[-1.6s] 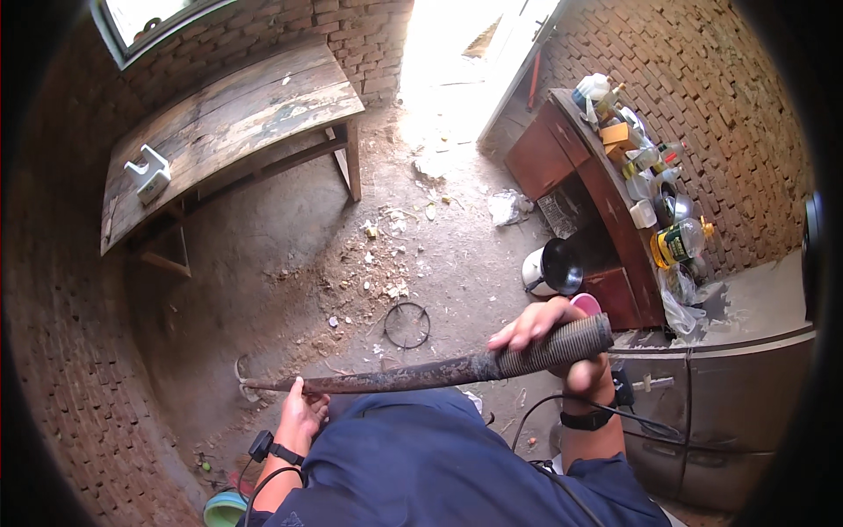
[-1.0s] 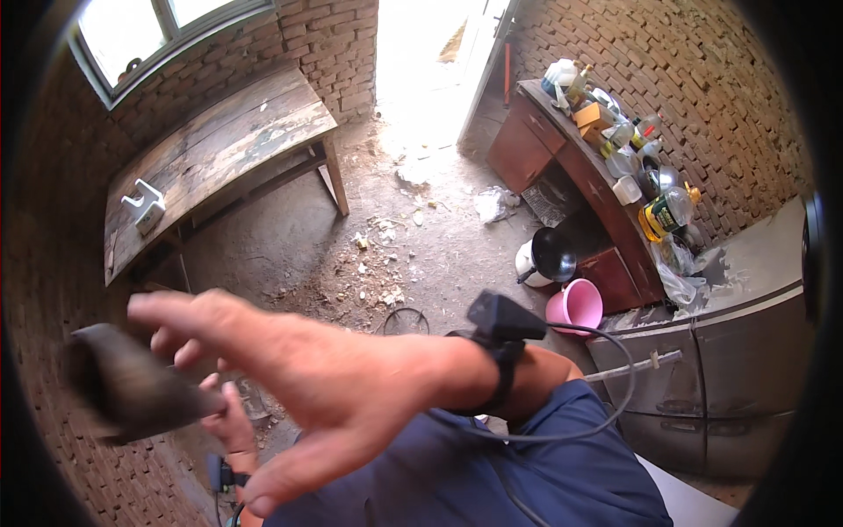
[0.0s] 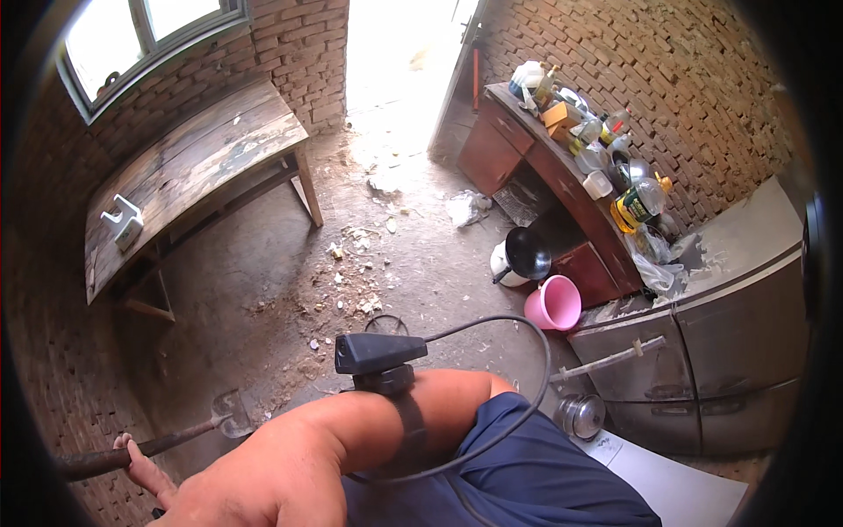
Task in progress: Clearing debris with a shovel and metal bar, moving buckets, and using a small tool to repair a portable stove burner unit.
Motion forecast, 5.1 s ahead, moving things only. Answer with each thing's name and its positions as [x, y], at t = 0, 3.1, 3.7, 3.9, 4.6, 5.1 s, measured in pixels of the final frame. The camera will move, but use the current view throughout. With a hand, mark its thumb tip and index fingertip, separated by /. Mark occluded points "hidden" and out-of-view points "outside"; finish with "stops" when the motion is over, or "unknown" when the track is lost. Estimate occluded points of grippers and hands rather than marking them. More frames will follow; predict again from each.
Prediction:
long-handled metal shovel: [148, 448] hidden [187, 334] [262, 347] [161, 411] [111, 430]

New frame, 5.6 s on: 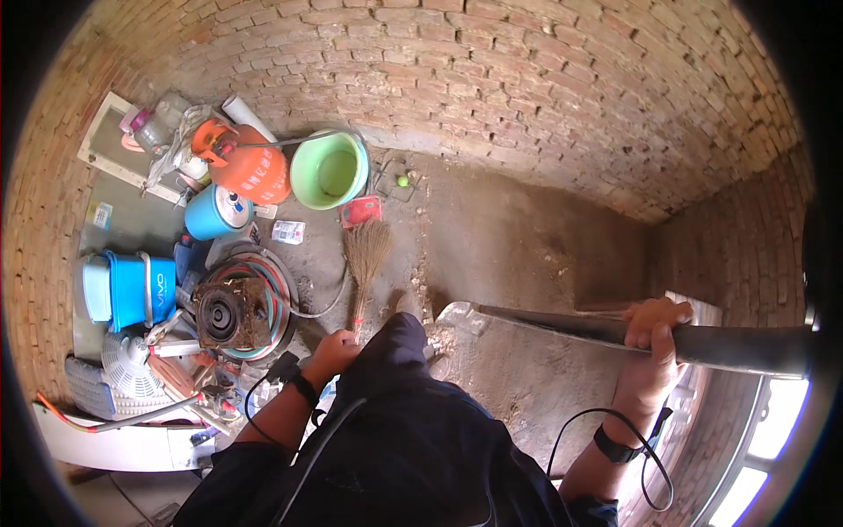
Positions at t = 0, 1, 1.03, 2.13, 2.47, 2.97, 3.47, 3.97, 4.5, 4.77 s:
long-handled metal shovel: [586, 328] [513, 79] [512, 78] [381, 161] stops
stack of green and blue plastic basins: [329, 170] [329, 170] [329, 170] [329, 170] [329, 170] [329, 170] [327, 172] [326, 175] [323, 205] [321, 231]
left hand: [357, 348]/[351, 340] [335, 267]/[330, 270] [336, 265]/[331, 268] [330, 277]/[330, 284] [339, 324]/[340, 331] [376, 321]/[378, 330] [384, 322]/[384, 331] [378, 315]/[378, 323] [370, 311]/[372, 321] [327, 299]/[342, 311]
right hand: [664, 325]/[661, 329] [601, 3]/[605, 15] [598, 1]/[603, 13] [562, 69]/[575, 83] [418, 142]/[425, 144] [380, 157]/[382, 157] [361, 161]/[362, 163] [365, 170]/[366, 174] [365, 195]/[367, 199] [372, 214]/[371, 218]

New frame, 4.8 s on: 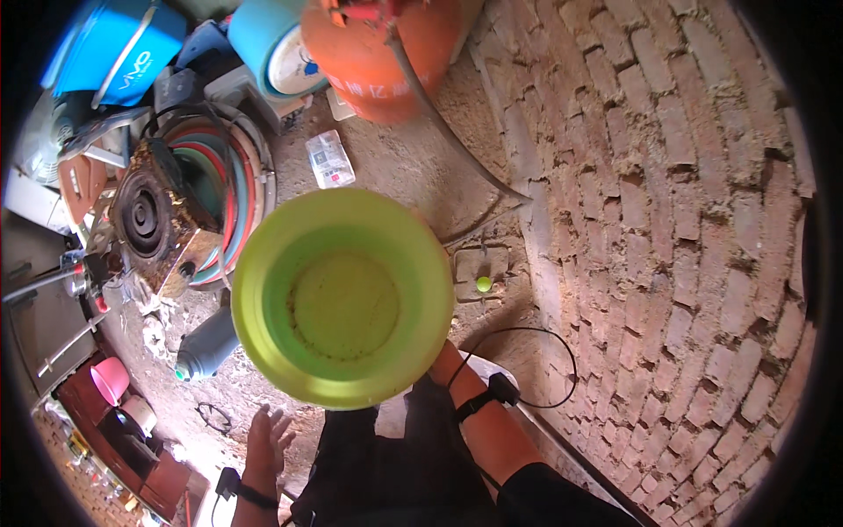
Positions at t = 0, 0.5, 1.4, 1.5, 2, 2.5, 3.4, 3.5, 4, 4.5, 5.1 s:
stack of green and blue plastic basins: [342, 298] [265, 418] [228, 519] [233, 526] outside outside outside outside outside outside outside
left hand: [263, 416]/[270, 408] [234, 477]/[241, 458] outside outside outside outside outside outside outside outside outside
right hand: [413, 347]/[408, 338] [386, 408]/[375, 396] [258, 506]/[255, 466] [252, 497]/[251, 463] [196, 447]/[195, 410] [138, 422]/[139, 398] [138, 477]/[135, 463] [142, 477]/[139, 464] [152, 497]/[150, 489] [177, 521]/[174, 514] [188, 520]/[186, 513]

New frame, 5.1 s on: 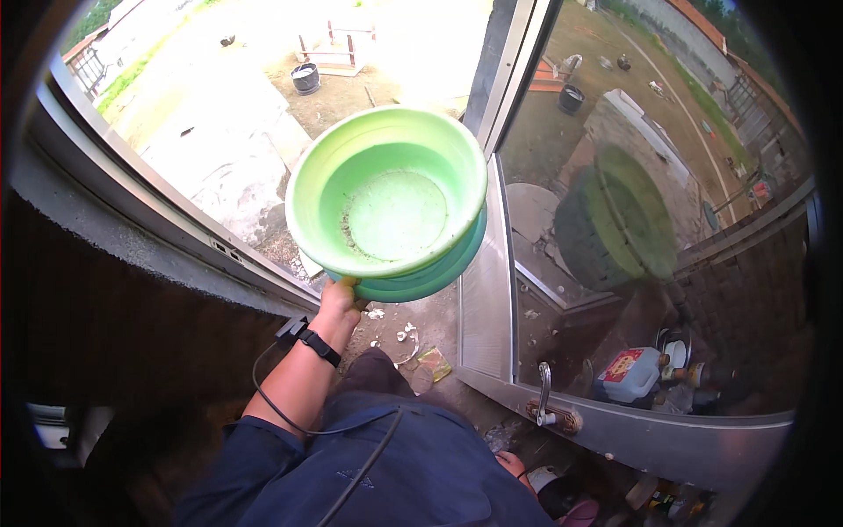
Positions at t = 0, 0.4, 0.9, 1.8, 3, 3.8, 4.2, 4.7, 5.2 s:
stack of green and blue plastic basins: [387, 203] [398, 141] [359, 110] [292, 102] [371, 93] [322, 105] [258, 131] [186, 192] [174, 210]
left hand: [361, 273]/[356, 263] [368, 200]/[365, 195] [346, 157]/[342, 155] [283, 133]/[278, 132] [355, 128]/[351, 127] [301, 139]/[304, 140] [255, 167]/[255, 169] [203, 213]/[202, 219] [192, 215]/[194, 223]
right hand: [494, 459]/[498, 452] [467, 435]/[476, 431] [493, 349]/[496, 358] [478, 402]/[470, 416] [537, 431]/[537, 446] [473, 260]/[480, 265] [434, 187]/[441, 191] [367, 119]/[372, 123] [312, 95]/[316, 100]

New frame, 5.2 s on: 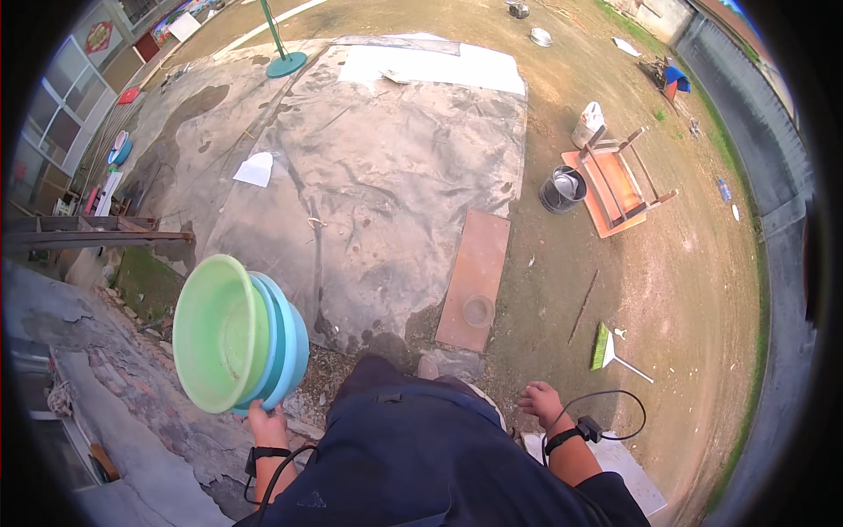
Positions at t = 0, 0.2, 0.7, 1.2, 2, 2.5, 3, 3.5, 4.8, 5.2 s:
stack of green and blue plastic basins: [238, 336] [230, 304] [230, 177] [231, 123] [291, 35] [332, 23] [376, 19] [412, 1] hidden hidden
left hand: [257, 399]/[257, 394] [248, 365]/[249, 362] [233, 223]/[234, 225] [232, 149]/[232, 154] [283, 48]/[282, 53] [316, 30]/[315, 34] [359, 23]/[358, 25] [386, 14]/[379, 20] [409, 63]/[422, 68] [457, 113]/[474, 122]
right hand: [528, 389]/[526, 386] [520, 323]/[519, 322] [450, 192]/[453, 196] [409, 86]/[412, 93] [404, 49]/[408, 55] [417, 32]/[422, 39] [381, 42]/[386, 50] [365, 38]/[369, 46] [295, 102]/[294, 103] [297, 137]/[297, 139]

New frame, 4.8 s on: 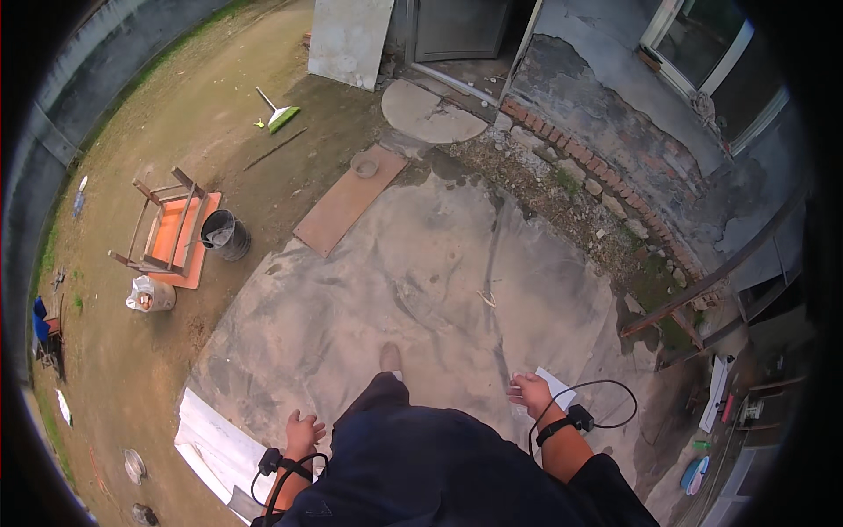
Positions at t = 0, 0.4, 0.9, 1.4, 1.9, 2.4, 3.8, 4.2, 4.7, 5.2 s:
left hand: [313, 418]/[297, 411] [303, 254]/[287, 252] [331, 176]/[315, 180] [363, 70]/[351, 75] [400, 28]/[389, 32] [422, 9]/[416, 13] [474, 14]/[472, 15] [474, 26]/[469, 25] [515, 28]/[511, 27] [547, 24]/[546, 23]
right hand: [513, 378]/[515, 382] [515, 298]/[514, 303] [502, 158]/[504, 159] [496, 103]/[493, 113] [478, 51]/[481, 58] [473, 24]/[476, 30] [544, 34]/[543, 38] [559, 36]/[561, 37] [594, 50]/[591, 53] [610, 59]/[607, 60]

